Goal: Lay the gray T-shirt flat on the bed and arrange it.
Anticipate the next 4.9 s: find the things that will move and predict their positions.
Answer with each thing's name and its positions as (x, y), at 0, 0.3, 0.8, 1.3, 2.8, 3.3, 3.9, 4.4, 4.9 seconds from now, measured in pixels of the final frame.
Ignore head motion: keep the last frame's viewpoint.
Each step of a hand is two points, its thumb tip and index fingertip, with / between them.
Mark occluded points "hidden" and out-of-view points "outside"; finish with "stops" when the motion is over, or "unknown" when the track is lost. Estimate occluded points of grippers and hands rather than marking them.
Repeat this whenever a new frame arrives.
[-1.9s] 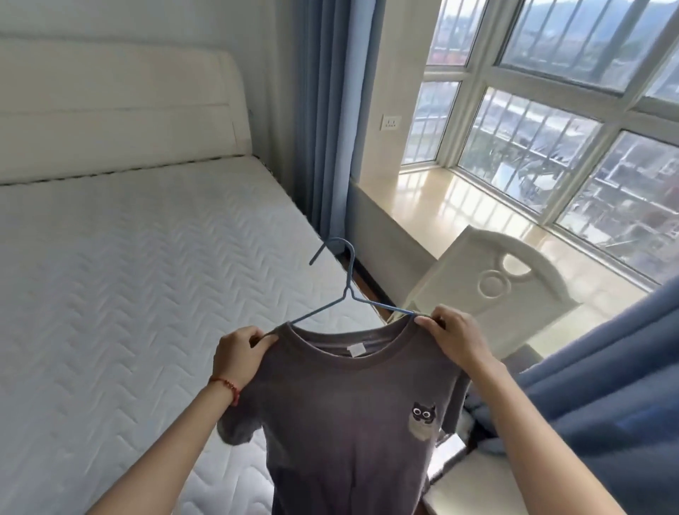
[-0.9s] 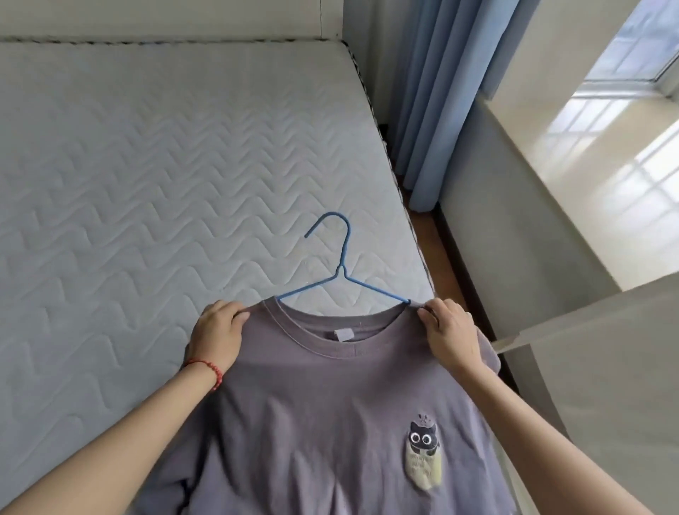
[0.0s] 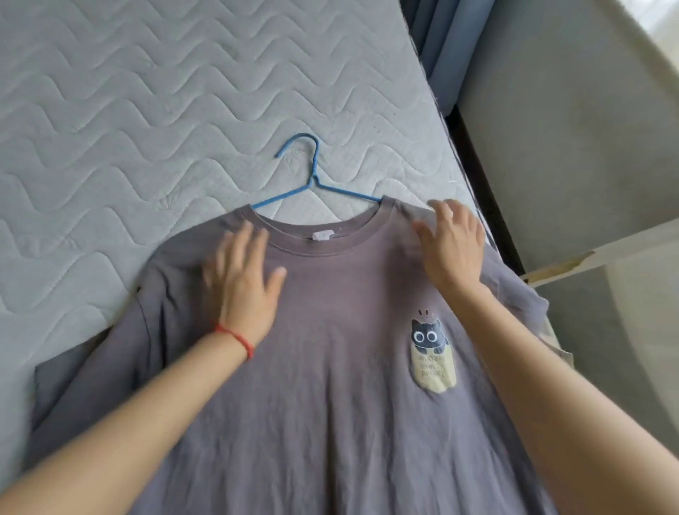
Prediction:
gray T-shirt on blue hanger: (318, 409) (312, 397) (315, 403) (322, 400) (327, 413) (338, 406) (328, 406) (334, 413) (342, 417)
left hand: (281, 268)/(263, 236) (378, 391)/(364, 348) (366, 387)/(357, 344) (365, 386)/(356, 342) (350, 391)/(348, 350) (46, 379)/(33, 365) (2, 353)/outside (4, 413)/outside outside
right hand: (418, 218)/(430, 199) (540, 305)/(546, 303) (537, 304)/(545, 307) (493, 282)/(505, 258) (390, 350)/(412, 316) (257, 430)/(270, 382) stops

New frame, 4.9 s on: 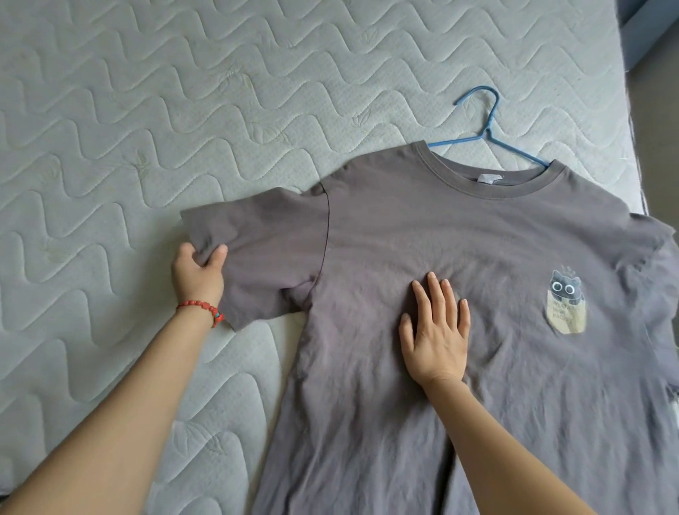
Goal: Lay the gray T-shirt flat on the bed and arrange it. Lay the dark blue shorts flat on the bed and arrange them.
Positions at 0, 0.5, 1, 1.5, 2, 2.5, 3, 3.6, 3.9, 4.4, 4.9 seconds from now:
gray T-shirt on blue hanger: (477, 324) (457, 341) (445, 348) (323, 245) stops
left hand: (221, 247)/(213, 256) (399, 410)/(389, 362) (357, 426)/(335, 394) outside/(324, 465) outside outside outside outside outside outside outside
right hand: (407, 313)/(418, 284) (444, 371)/(454, 335) (554, 461)/(563, 419) outside/(523, 466) outside outside outside outside outside outside outside

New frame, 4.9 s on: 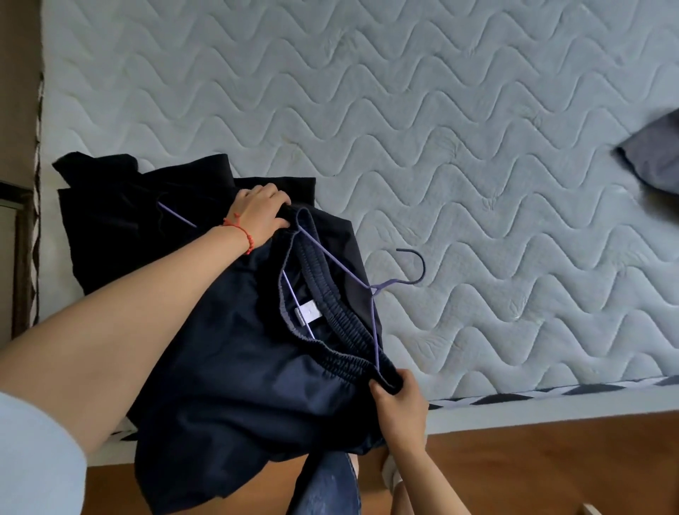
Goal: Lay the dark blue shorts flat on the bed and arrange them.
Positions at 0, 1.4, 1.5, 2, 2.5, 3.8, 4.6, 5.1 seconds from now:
dark blue shorts on purple hanger: (260, 361) outside outside outside outside (613, 205) (575, 220) (542, 219)
left hand: (289, 215)/(286, 196) outside outside outside outside/(675, 18) (484, 285)/(446, 280) (486, 329)/(468, 337) (664, 332)/(666, 333)
right hand: (373, 378)/(379, 376) outside outside outside outside (616, 315)/(629, 312) (671, 317)/(671, 337) outside

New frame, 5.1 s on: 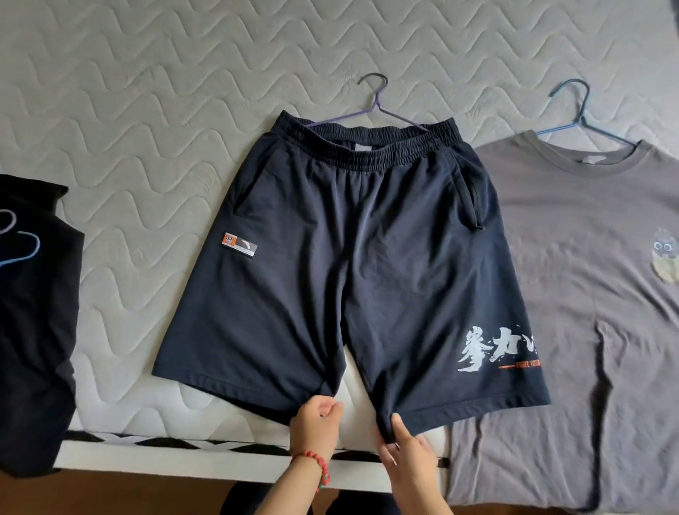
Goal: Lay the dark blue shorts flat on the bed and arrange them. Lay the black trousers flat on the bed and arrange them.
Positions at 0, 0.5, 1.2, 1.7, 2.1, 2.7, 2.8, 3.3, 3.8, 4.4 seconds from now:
dark blue shorts on purple hanger: (355, 271) (450, 247) stops
left hand: (339, 400)/(340, 402) (273, 418)/(279, 415) outside outside outside outside outside unknown
right hand: (389, 419)/(393, 423) (328, 440)/(318, 454) outside outside outside outside outside unknown

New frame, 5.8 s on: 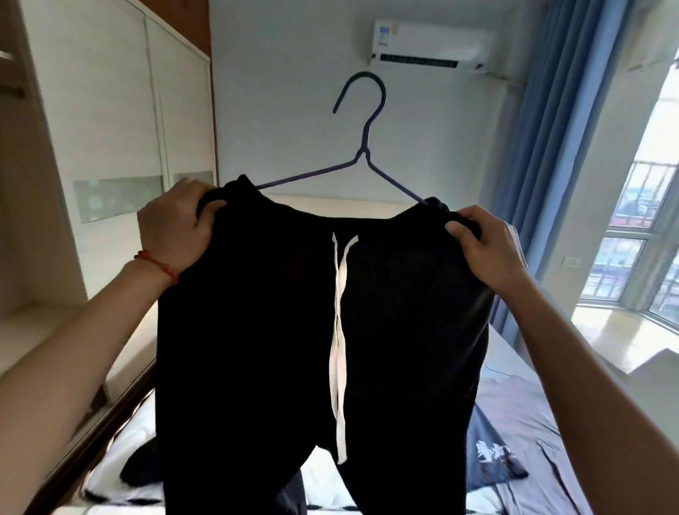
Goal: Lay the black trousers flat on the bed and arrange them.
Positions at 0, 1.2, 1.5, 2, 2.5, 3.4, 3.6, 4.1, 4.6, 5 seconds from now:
black drawstring trousers on purple hanger: (324, 372) (332, 339) (328, 326) (323, 348) (321, 385) (319, 403) stops
left hand: (219, 195)/(214, 189) (286, 273)/(284, 272) (291, 260)/(289, 258) (296, 295)/(294, 295) (295, 325)/(292, 320) (269, 423)/(262, 431) (235, 443)/(231, 439) (218, 461)/(211, 472) (219, 485)/(215, 486) (303, 461)/(305, 461)
right hand: (450, 218)/(446, 219) (381, 273)/(381, 273) (375, 269)/(373, 267) (363, 302)/(363, 302) (355, 328)/(358, 323) (302, 438)/(301, 433) (292, 443)/(291, 446) (292, 457)/(289, 465) (283, 504)/(290, 505) (367, 461)/(363, 462)

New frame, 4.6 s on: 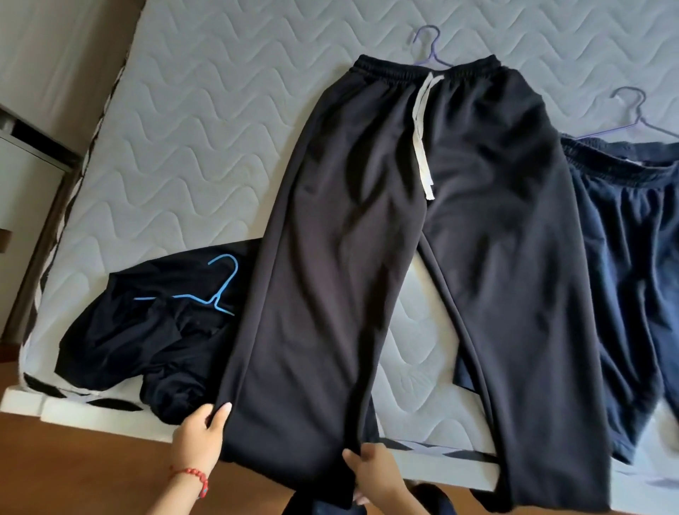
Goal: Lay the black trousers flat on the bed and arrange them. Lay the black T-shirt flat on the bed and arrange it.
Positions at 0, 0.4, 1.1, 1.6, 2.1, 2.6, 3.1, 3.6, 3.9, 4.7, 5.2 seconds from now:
black drawstring trousers on purple hanger: (414, 239) (421, 249) (417, 250) (392, 253) (392, 257) (403, 257) stops
black T-shirt on blue hanger: (159, 334) (159, 334) (159, 334) (159, 334) (159, 334) (159, 334) (183, 333) (173, 339) (128, 365) hidden hidden
left hand: (225, 407)/(212, 430) (376, 394)/(381, 391) (479, 416)/(490, 446) (440, 359)/(433, 386) (409, 362)/(401, 359) (228, 358)/(236, 350) (130, 299)/(135, 285) (101, 301)/(102, 309) outside unknown
right hand: (341, 448)/(354, 468) (517, 410)/(505, 404) (576, 462)/(600, 496) (525, 480)/(528, 484) (528, 459)/(537, 458) (319, 362)/(324, 368) (225, 312)/(231, 296) (219, 317)/(223, 323) (132, 318)/(147, 322) unknown

